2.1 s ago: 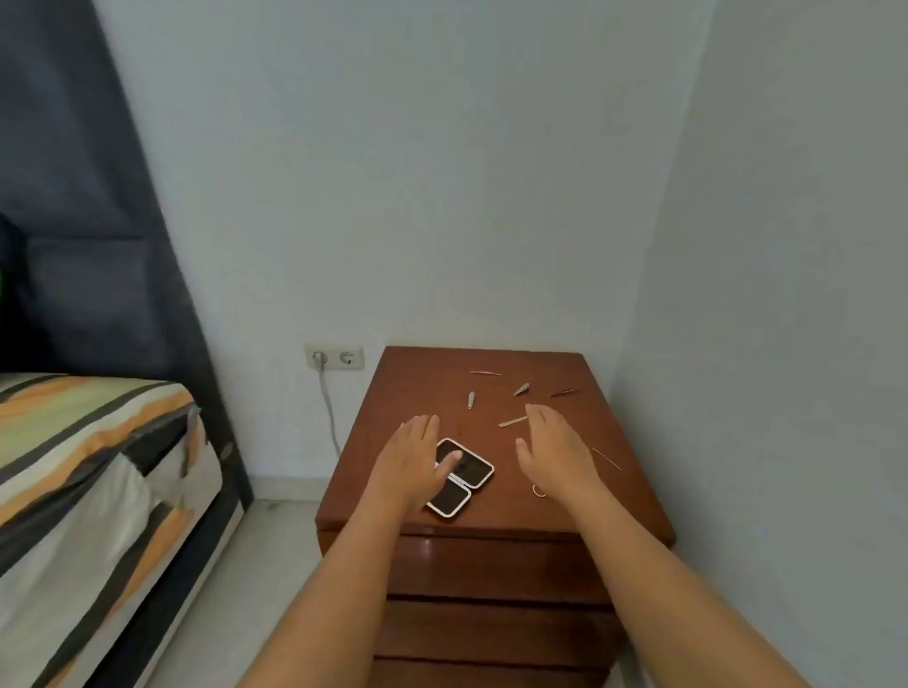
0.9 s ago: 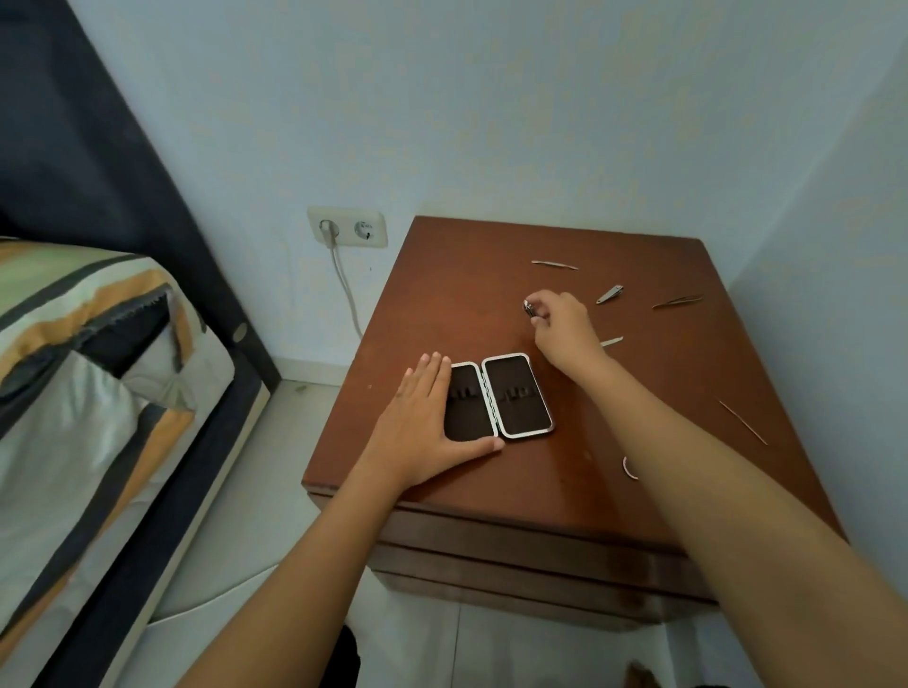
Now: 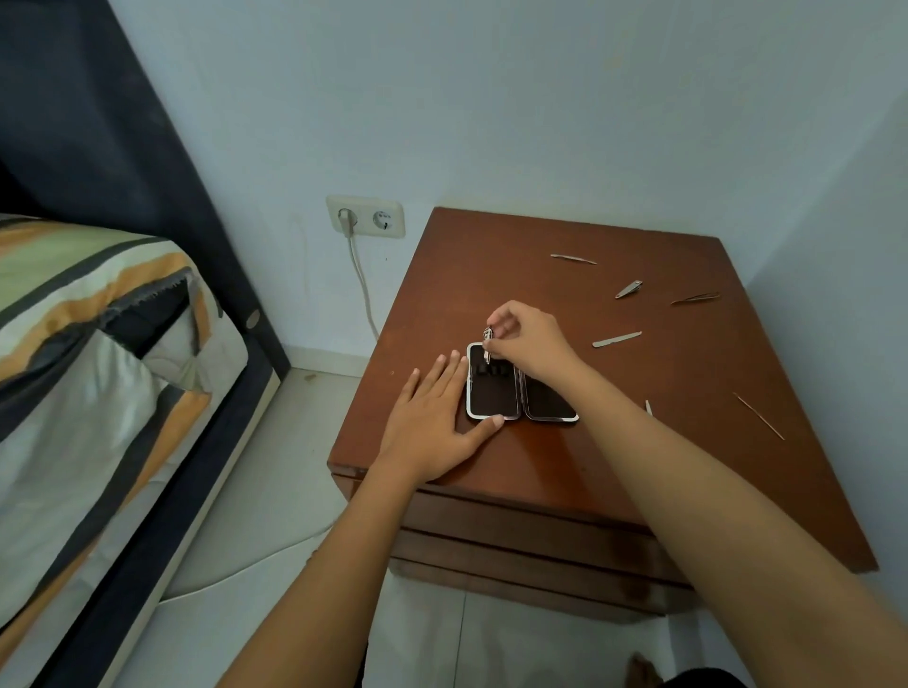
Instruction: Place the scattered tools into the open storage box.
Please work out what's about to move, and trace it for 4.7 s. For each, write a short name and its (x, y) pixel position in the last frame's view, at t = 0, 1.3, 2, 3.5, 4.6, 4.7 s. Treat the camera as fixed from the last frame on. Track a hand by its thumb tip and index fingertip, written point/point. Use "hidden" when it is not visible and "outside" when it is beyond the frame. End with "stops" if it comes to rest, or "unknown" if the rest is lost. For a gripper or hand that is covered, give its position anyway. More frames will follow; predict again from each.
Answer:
silver nail clipper: (488, 346) (488, 376) stops
flat tapered nail clipper: (629, 288) (523, 325) (511, 375) stops
small nail scissors: (650, 413) hidden hidden (509, 413) (506, 396) (506, 396)
left hand: (500, 411)/(467, 347) (511, 417)/(466, 346) (509, 420)/(468, 350) (487, 421)/(475, 369) (494, 415)/(478, 360) (495, 414)/(480, 361)
right hand: (487, 343)/(488, 331) (520, 312)/(522, 305) (575, 375)/(567, 362) (520, 407)/(533, 418) (600, 360)/(607, 328) (598, 359)/(600, 331)

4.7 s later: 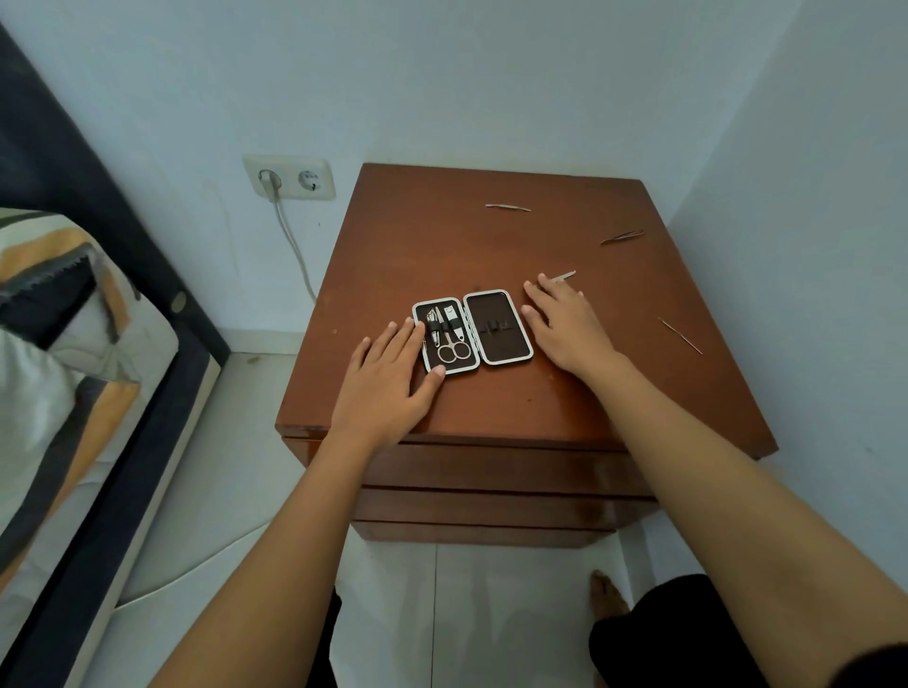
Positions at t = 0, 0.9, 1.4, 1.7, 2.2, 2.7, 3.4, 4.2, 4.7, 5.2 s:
flat metal nail file: (558, 279) (546, 342) (544, 344) (492, 348) (481, 346) (474, 330) (477, 338) stops
metal tweezers: (621, 238) (621, 238) (621, 238) (621, 238) (621, 238) (621, 238) (589, 288) (550, 349) (506, 352) (497, 343)
right hand: (528, 305)/(528, 280) (564, 347)/(566, 354) (565, 349)/(563, 357) (513, 360)/(503, 360) (490, 353)/(481, 349) (478, 357)/(478, 331) (565, 256)/(592, 236) (573, 354)/(552, 341) (525, 355)/(510, 349) (512, 347)/(503, 342)

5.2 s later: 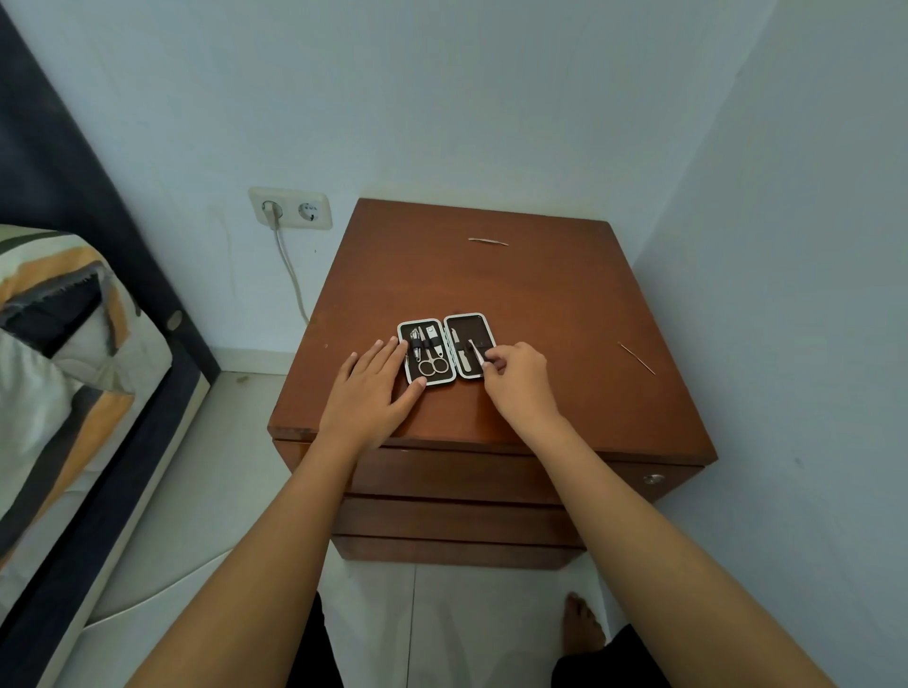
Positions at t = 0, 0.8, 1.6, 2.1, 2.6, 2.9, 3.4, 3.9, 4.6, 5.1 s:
thin metal ear pick: (637, 357) (637, 357) (637, 357) (637, 357) (632, 353) (581, 351) (489, 361) (482, 356) (484, 357) (481, 347)
right hand: (492, 359)/(484, 355) (489, 366)/(483, 365) (478, 376)/(479, 363) (523, 356)/(521, 343) (639, 361)/(639, 369) (595, 359)/(590, 368) (498, 366)/(490, 367) (490, 363)/(485, 361) (484, 378)/(492, 350) (471, 377)/(486, 350)

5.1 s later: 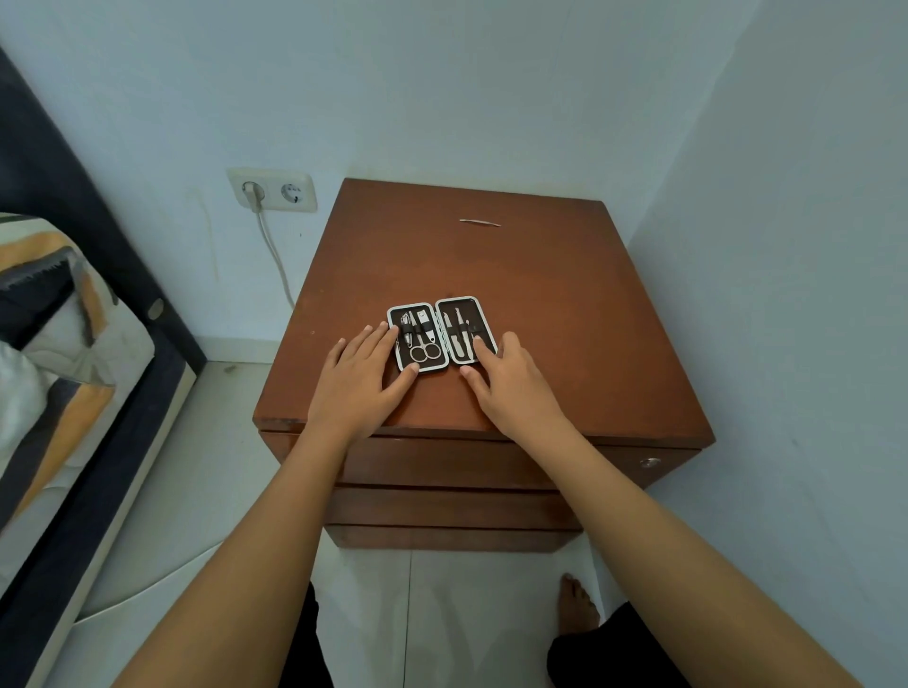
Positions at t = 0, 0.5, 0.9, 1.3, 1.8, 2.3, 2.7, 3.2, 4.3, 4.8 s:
metal cuticle pusher: (480, 221) (480, 221) (474, 221) (486, 253) (524, 349) (535, 350) (519, 349) (497, 350) (486, 342) (481, 331)
right hand: (464, 363)/(479, 335) (507, 295)/(513, 278) (464, 241)/(475, 217) (478, 271)/(482, 252) (525, 356)/(515, 354) (534, 363)/(526, 351) (527, 354)/(533, 365) (504, 352)/(495, 344) (493, 356)/(490, 347) (483, 358)/(486, 328)

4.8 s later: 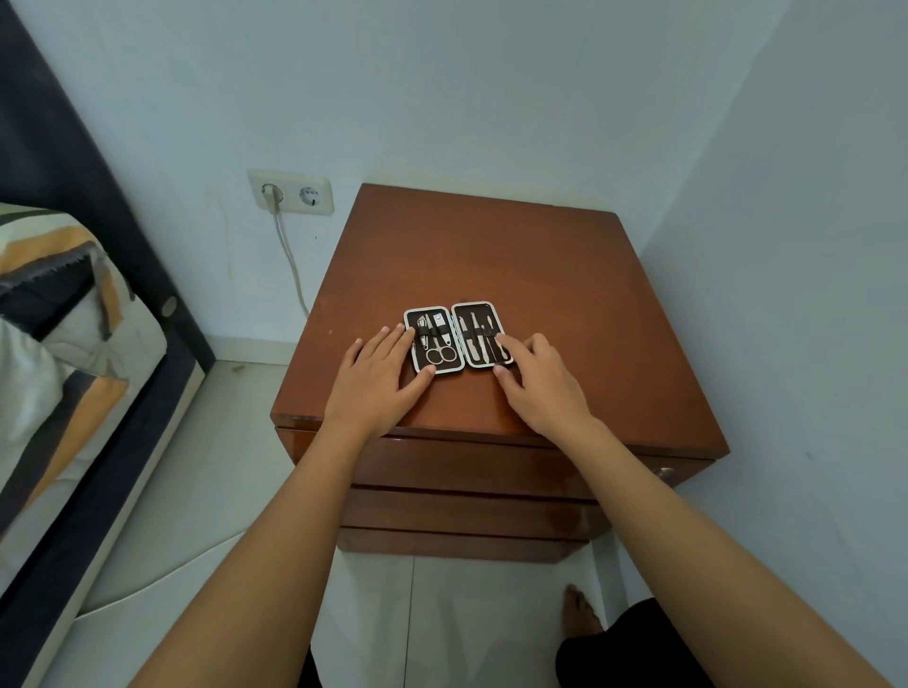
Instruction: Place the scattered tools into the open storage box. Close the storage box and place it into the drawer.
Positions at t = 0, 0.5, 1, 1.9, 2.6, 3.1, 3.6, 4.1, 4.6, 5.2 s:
checkered manicure case: (458, 338) (458, 338) (456, 337) (488, 357) (491, 357) (492, 359) (492, 359) (492, 359) (492, 359) (483, 361)
wooden drawer with lock: (485, 467) (485, 467) (485, 467) (485, 467) (485, 467) (493, 469) (494, 535) outside outside outside
left hand: (430, 362)/(411, 320) (434, 366)/(412, 325) (444, 368)/(414, 301) (474, 373)/(443, 332) (470, 363)/(447, 328) (303, 395)/(295, 393) (275, 492)/(254, 472) outside/(172, 660) (346, 462)/(310, 407) (426, 382)/(403, 337)
right hand: (499, 362)/(502, 333) (525, 352)/(520, 363) (509, 350)/(523, 366) (525, 367)/(522, 351) (514, 362)/(529, 330) (714, 449)/(729, 443) (728, 526)/(726, 516) outside (650, 503)/(673, 436) (466, 379)/(472, 329)

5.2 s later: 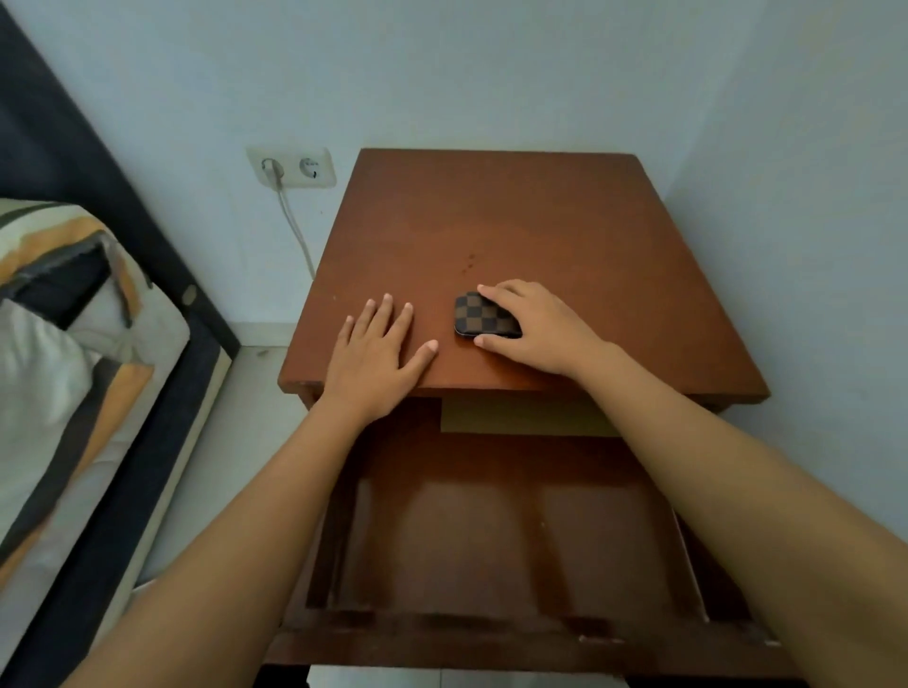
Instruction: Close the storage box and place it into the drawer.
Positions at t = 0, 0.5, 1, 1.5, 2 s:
checkered manicure case: (492, 315) (500, 485) (516, 516) (538, 594) (538, 594)
wooden drawer with lock: (532, 648) (532, 648) (532, 648) (526, 657) (522, 627)
left hand: (433, 340)/(407, 297) (439, 374)/(408, 326) (435, 395)/(414, 358) (490, 680)/(489, 614) (461, 631)/(470, 588)
right hand: (475, 334)/(479, 282) (479, 514)/(482, 441) (507, 526)/(507, 462) outside/(561, 642) (601, 644)/(588, 601)

